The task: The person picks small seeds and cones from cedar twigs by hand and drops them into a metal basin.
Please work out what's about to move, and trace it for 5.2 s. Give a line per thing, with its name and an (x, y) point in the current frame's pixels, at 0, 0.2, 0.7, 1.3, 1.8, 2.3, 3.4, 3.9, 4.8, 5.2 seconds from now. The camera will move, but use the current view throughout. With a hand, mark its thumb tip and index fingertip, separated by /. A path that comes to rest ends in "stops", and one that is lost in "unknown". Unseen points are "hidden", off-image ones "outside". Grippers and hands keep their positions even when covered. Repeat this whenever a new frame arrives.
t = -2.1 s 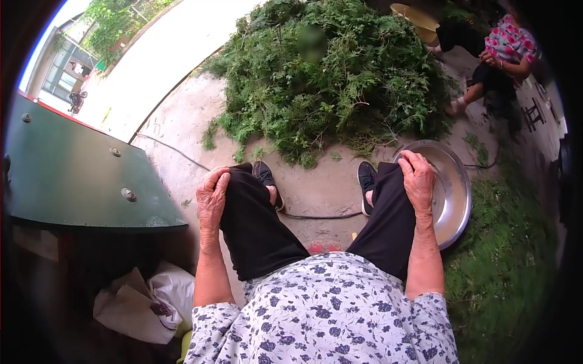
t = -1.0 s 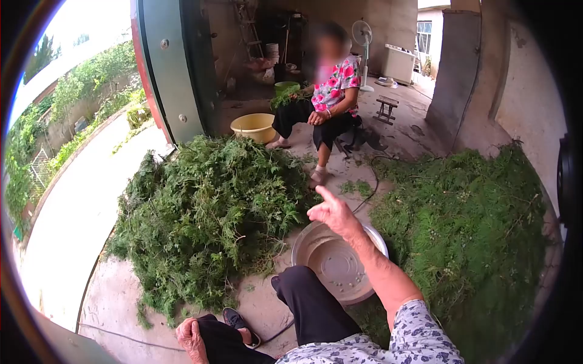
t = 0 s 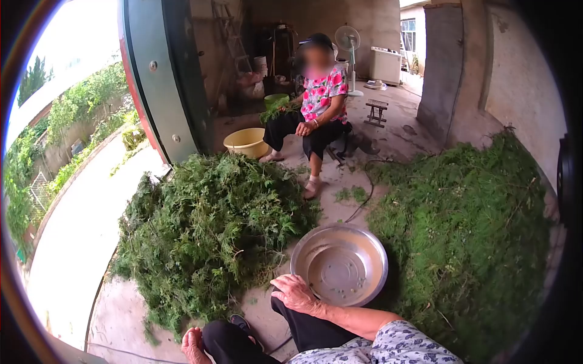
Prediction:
left hand: (196, 333)/(199, 330) (200, 340)/(202, 339) (207, 351)/(208, 350) (210, 334)/(210, 333) (216, 355)/(216, 355) outside outside (227, 347)/(213, 344) (213, 349)/(206, 348) (211, 342)/(205, 340)
right hand: (273, 294)/(274, 282) (272, 295)/(273, 286) (270, 296)/(270, 288) (247, 304)/(239, 286) (264, 300)/(266, 289) (259, 299)/(260, 288) (164, 229)/(129, 220) (123, 105)/(127, 103) (259, 306)/(260, 295) (255, 298)/(257, 289)

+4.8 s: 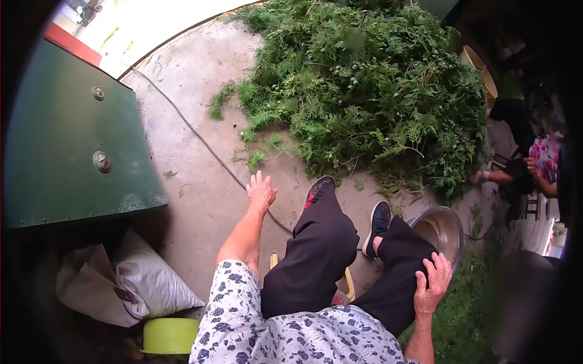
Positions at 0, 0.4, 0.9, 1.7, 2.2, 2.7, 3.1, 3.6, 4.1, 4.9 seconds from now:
small green cedar twig: (264, 152) (264, 152) (269, 144) (405, 219) (393, 256) (384, 248) (382, 244) (370, 248) (388, 250) (399, 257)
left hand: (276, 191)/(269, 180) (281, 178)/(275, 168) (268, 156)/(267, 157) (398, 249)/(384, 218) (411, 275)/(414, 271) (395, 272)/(401, 264) (395, 273)/(396, 265) (393, 274)/(394, 266) (397, 278)/(398, 269) (391, 322)/(407, 316)
right hand: (417, 272)/(427, 261) (421, 257)/(430, 249) (421, 269)/(431, 259) (445, 266)/(442, 259) (393, 284)/(392, 275) (419, 264)/(407, 258) (415, 261)/(419, 256) (397, 273)/(404, 267) (454, 280)/(453, 276) (391, 257)/(392, 237)

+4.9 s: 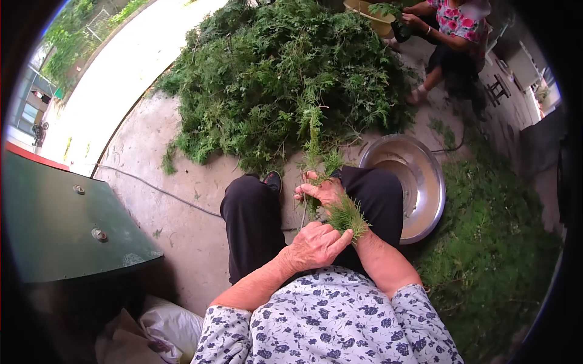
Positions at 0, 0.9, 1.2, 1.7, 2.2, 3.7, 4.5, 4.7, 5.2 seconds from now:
small green cedar twig: (323, 187) (304, 183) (289, 183) (286, 184) (288, 189) (298, 193) (317, 202) (322, 206) (83, 82)
left hand: (344, 245)/(351, 229) (310, 188)/(301, 155) (299, 185)/(293, 168) (297, 180)/(297, 175) (295, 183)/(296, 186) (303, 187)/(304, 188) (310, 203)/(306, 200) (308, 212)/(310, 210) (96, 99)/(75, 110)
right hand: (303, 187)/(303, 174) (288, 214)/(285, 202) (308, 189)/(307, 179) (300, 173)/(304, 155) (297, 178)/(299, 169) (308, 188)/(307, 181) (404, 165)/(403, 160) (400, 180)/(399, 177) (413, 176)/(411, 173)

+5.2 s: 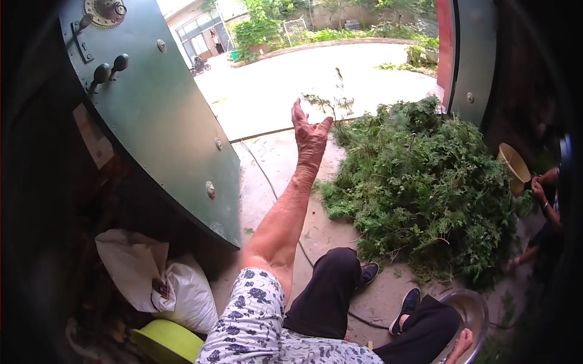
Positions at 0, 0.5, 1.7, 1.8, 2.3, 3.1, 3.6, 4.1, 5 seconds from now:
small green cedar twig: (330, 102) (315, 106) stops
yellow-green cedar branch with cones: hidden hidden (431, 234) (434, 231) (461, 202) (430, 229) (421, 215) (433, 226) (437, 220)
left hand: (334, 125)/(309, 113) (410, 225)/(412, 218) (405, 189)/(406, 190) (405, 189)/(406, 190) (427, 203)/(431, 214) (421, 234)/(426, 229) (420, 226)/(422, 222) (424, 240)/(434, 236) (420, 222)/(426, 216)
right hand: (464, 331)/(464, 329) (476, 284)/(476, 280) (436, 243)/(438, 246) (441, 241)/(441, 245) (461, 229)/(457, 229) (439, 226)/(434, 229) (443, 213)/(438, 214) (447, 231)/(445, 227) (475, 214)/(476, 209)

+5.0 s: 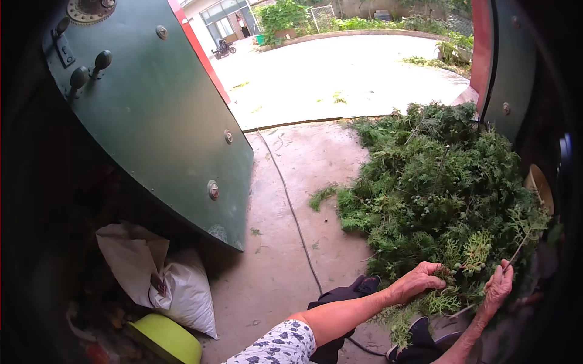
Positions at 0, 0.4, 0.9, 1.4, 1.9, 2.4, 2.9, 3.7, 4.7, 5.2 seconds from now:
yellow-green cedar branch with cones: (460, 273) (444, 252) (461, 261) (463, 258) (462, 261) (463, 268) (467, 261) (457, 257) (452, 248) (455, 253)
left hand: (440, 282)/(449, 274) (444, 244)/(446, 241) (464, 257)/(464, 257) (462, 257)/(461, 259) (463, 259)/(460, 260) (462, 265)/(460, 262) (459, 267)/(461, 262) (459, 261)/(450, 261) (458, 247)/(451, 258) (459, 255)/(448, 260)
right hand: (501, 268)/(503, 261) (491, 264)/(497, 256) (468, 261)/(470, 258) (459, 266)/(465, 258) (469, 262)/(469, 256) (468, 265)/(470, 262) (475, 260)/(475, 257) (463, 266)/(464, 261) (475, 259)/(473, 255) (456, 261)/(455, 259)

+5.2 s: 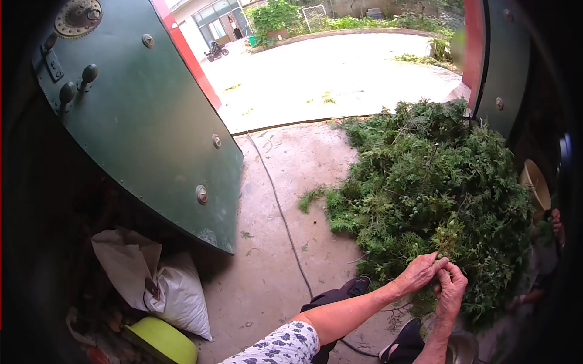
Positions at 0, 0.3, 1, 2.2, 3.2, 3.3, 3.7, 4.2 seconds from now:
yellow-green cedar branch with cones: (441, 257) (443, 260) (461, 272) (437, 262) (438, 279) (441, 276) (437, 266) (441, 270)
left hand: (445, 259)/(434, 264) (447, 275)/(440, 262) (443, 273)/(444, 270) (442, 258)/(441, 263) (439, 281)/(432, 279) (439, 273)/(432, 277) (440, 261)/(441, 260) (443, 270)/(440, 276)
right hand: (441, 266)/(440, 263) (446, 267)/(445, 268) (499, 273)/(497, 267) unknown

